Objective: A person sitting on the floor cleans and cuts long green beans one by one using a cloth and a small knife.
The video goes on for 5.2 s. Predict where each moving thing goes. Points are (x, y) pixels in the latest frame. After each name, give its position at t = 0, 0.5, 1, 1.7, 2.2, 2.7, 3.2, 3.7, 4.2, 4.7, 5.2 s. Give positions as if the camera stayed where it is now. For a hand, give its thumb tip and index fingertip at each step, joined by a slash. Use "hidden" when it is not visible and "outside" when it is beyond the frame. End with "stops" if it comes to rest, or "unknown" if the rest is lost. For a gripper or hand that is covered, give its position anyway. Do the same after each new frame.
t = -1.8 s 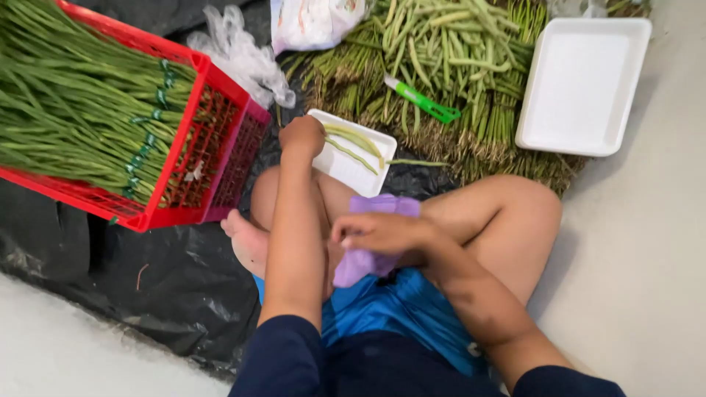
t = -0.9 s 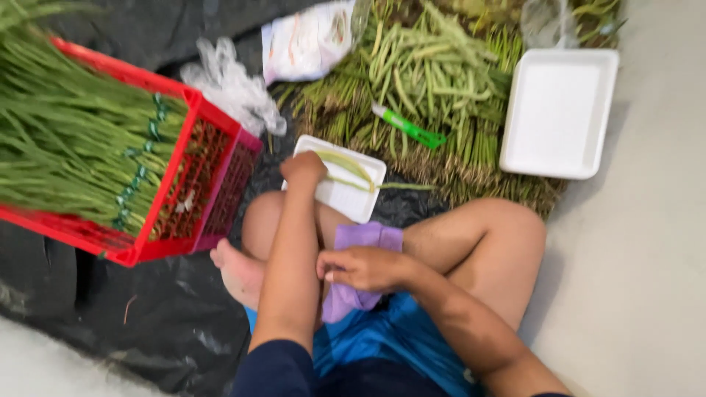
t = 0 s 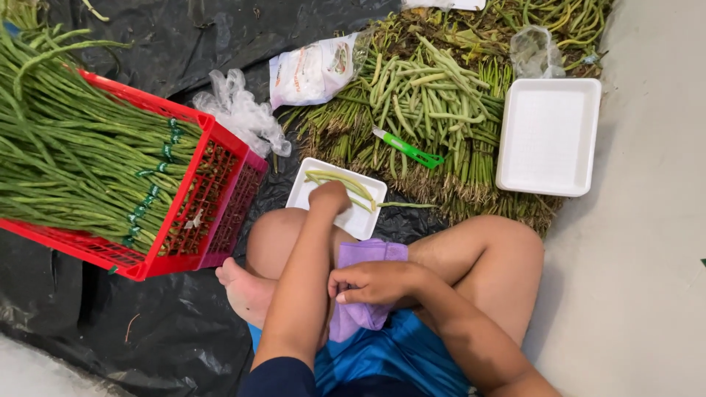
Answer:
purple cloth: (367, 287) (366, 286) (366, 285) (366, 287) (389, 288) (394, 307) stops
pale green bean: (353, 200) (342, 187) (326, 185) stops
left hand: (341, 203)/(337, 198) (343, 205)/(342, 199) (341, 218)/(346, 202) (341, 215)/(346, 205) (376, 218)/(382, 221) (364, 196)/(368, 191) (361, 188)/(364, 173) (355, 180)/(354, 165) (358, 179)/(356, 165) (360, 173)/(356, 165) (380, 168)/(378, 173)
right hand: (343, 298)/(336, 297) (341, 295)/(335, 294) (340, 294)/(345, 295) (340, 278)/(343, 282) (378, 243)/(380, 238) (390, 301)/(386, 272) (394, 210)/(407, 206) (418, 161)/(426, 169) (407, 161)/(420, 172) (418, 154)/(418, 163) (409, 168)/(406, 181)

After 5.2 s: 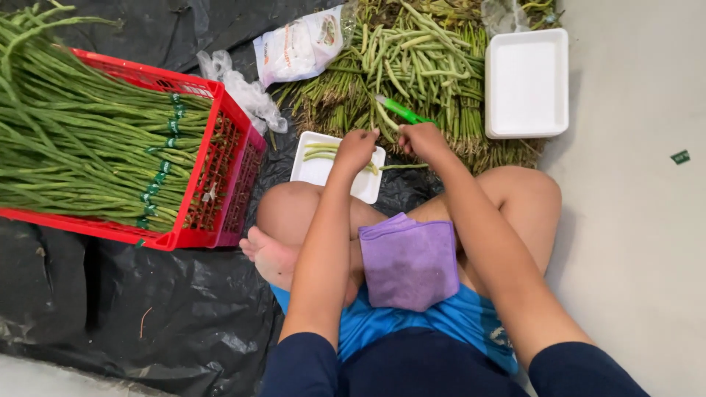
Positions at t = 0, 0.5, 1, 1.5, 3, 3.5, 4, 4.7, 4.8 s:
green utility knife: (407, 114) (407, 114) (397, 108) (404, 113) (400, 117) (382, 120) (373, 126) stops
pale green bean: (393, 124) (378, 128) (357, 86) (371, 72) (342, 147) (334, 111) (319, 106) stops
left hand: (377, 132)/(373, 140) (375, 134)/(371, 128) (350, 110)/(358, 106) (362, 92)/(376, 89) (333, 149)/(337, 136) (338, 129)/(346, 120) stops
right hand: (402, 132)/(400, 145) (390, 142)/(389, 158) (399, 125)/(404, 106) (410, 125)/(413, 112) (394, 122)/(387, 121) (376, 125)/(373, 122) (368, 135)/(372, 124) (373, 133)/(376, 122) (374, 131)/(376, 122)

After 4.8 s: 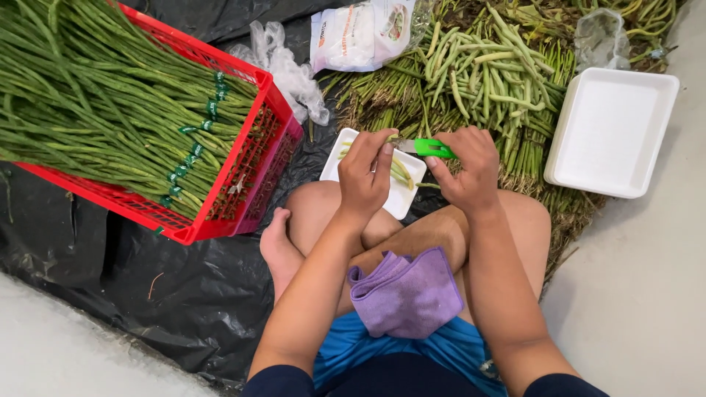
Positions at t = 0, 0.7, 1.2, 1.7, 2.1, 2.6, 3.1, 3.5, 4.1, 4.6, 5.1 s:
green utility knife: (432, 148) (433, 150) (433, 150) (435, 152) (445, 148) (449, 156) (447, 153) (442, 146) (456, 129) (453, 132) (460, 131)
pale green bean: (386, 140) (387, 143) (388, 144) (385, 148) (387, 154) (389, 162) (390, 162) (390, 160) stops
left hand: (386, 143)/(399, 131) (386, 145)/(400, 132) (391, 147)/(403, 134) (386, 149)/(398, 135) (393, 152)/(402, 139) (413, 157)/(416, 146) (411, 157)/(416, 149) (409, 156)/(416, 150) (411, 155)/(420, 147) (407, 151)/(418, 144) (407, 150)/(417, 144)
right hand: (428, 154)/(431, 140) (426, 158)/(427, 143) (427, 159)/(428, 144) (430, 159)/(427, 144) (426, 164)/(431, 146) (423, 157)/(425, 149) (427, 152)/(425, 152) (431, 153)/(425, 155) (445, 140)/(438, 140) (440, 144)/(438, 138) (461, 127)/(443, 141)

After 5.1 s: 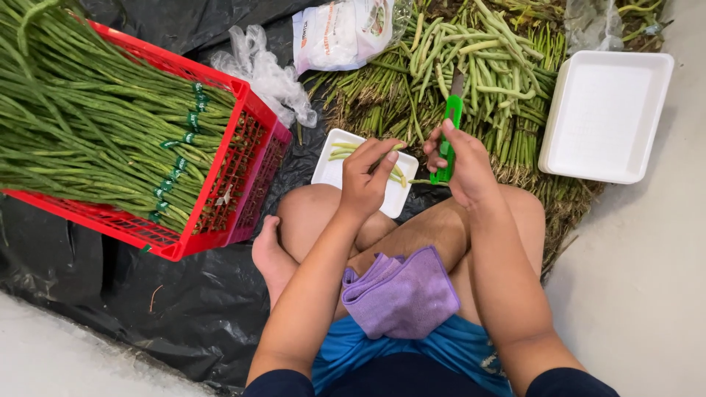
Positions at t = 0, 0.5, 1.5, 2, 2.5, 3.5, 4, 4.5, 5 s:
green utility knife: (450, 127) (439, 135) (422, 143) (401, 161) (467, 127) (435, 149) stops
pale green bean: (378, 157) (388, 156) (360, 137) (345, 149) (385, 131) (402, 147) stops
left hand: (395, 150)/(405, 144) (402, 153)/(409, 146) (359, 138)/(363, 129) (319, 136)/(315, 128) (349, 132)/(353, 127) (398, 152)/(411, 142) (401, 152)/(412, 145) stops
right hand: (450, 123)/(434, 138) (412, 150)/(414, 143) (404, 161)/(403, 152) (383, 186)/(384, 171) (430, 136)/(440, 128) (412, 145)/(408, 139) (413, 146)/(409, 142) stops

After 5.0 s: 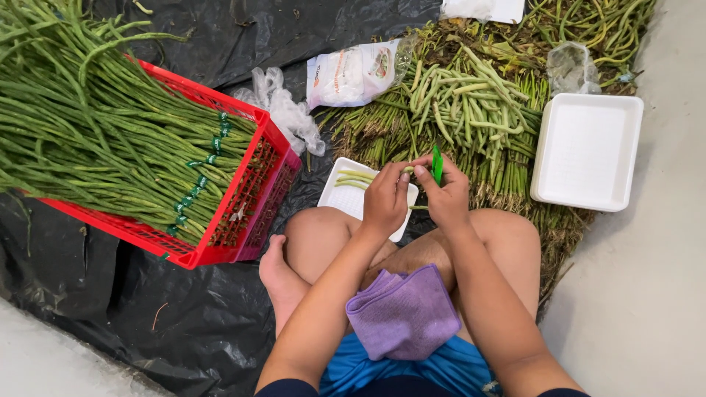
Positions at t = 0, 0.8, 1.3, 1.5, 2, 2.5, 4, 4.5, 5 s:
green utility knife: (437, 165) (435, 165) (435, 163) (434, 162) (431, 163) (431, 157) (409, 171) stops
pale green bean: (406, 170) (404, 169) (402, 169) (402, 170) (402, 168) (388, 163) (372, 158) stops
left hand: (404, 173)/(413, 169) (404, 172)/(414, 167) (402, 174)/(407, 165) (403, 172)/(406, 165) (401, 169)/(408, 164) (393, 164)/(398, 157) (369, 157)/(382, 150) (368, 157)/(384, 150) (374, 160)/(388, 152)
right hand: (416, 166)/(412, 165) (415, 165)/(412, 163) (413, 167)/(412, 161) (416, 166)/(412, 161) (416, 171)/(412, 161) (422, 162)/(426, 150) (403, 177)/(406, 166) stops

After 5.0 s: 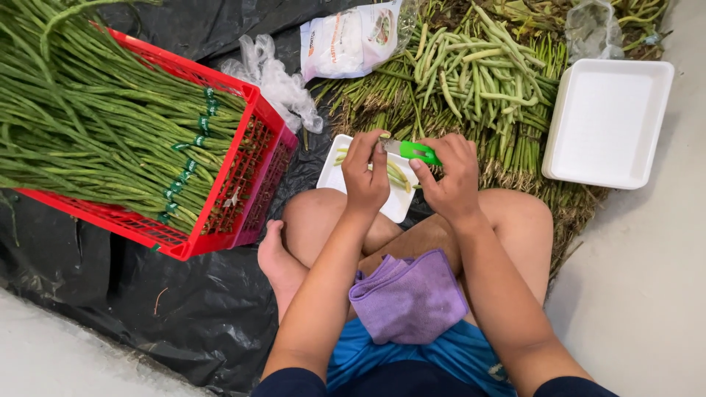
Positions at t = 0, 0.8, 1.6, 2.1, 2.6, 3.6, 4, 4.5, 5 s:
green utility knife: (417, 151) (417, 155) (419, 152) (420, 153) (420, 150) (418, 150) (419, 149) (426, 144) (430, 142)
pale green bean: (379, 139) (376, 143) (383, 145) (376, 145) (372, 151) (370, 150) (368, 152) (363, 151) (365, 156)
left hand: (376, 142)/(392, 132) (374, 146)/(386, 134) (392, 147)/(395, 142) (374, 144)/(384, 134) (385, 156)/(386, 140) (387, 146)/(386, 143) (381, 145)/(382, 145) (376, 142)/(379, 144) (380, 145)/(379, 155)
right hand: (410, 160)/(416, 142) (409, 162)/(411, 143) (413, 158)/(414, 145) (412, 160)/(416, 142) (413, 155)/(426, 137) (412, 152)/(425, 140) (412, 150)/(427, 140) (419, 145)/(431, 136) (423, 144)/(435, 136)

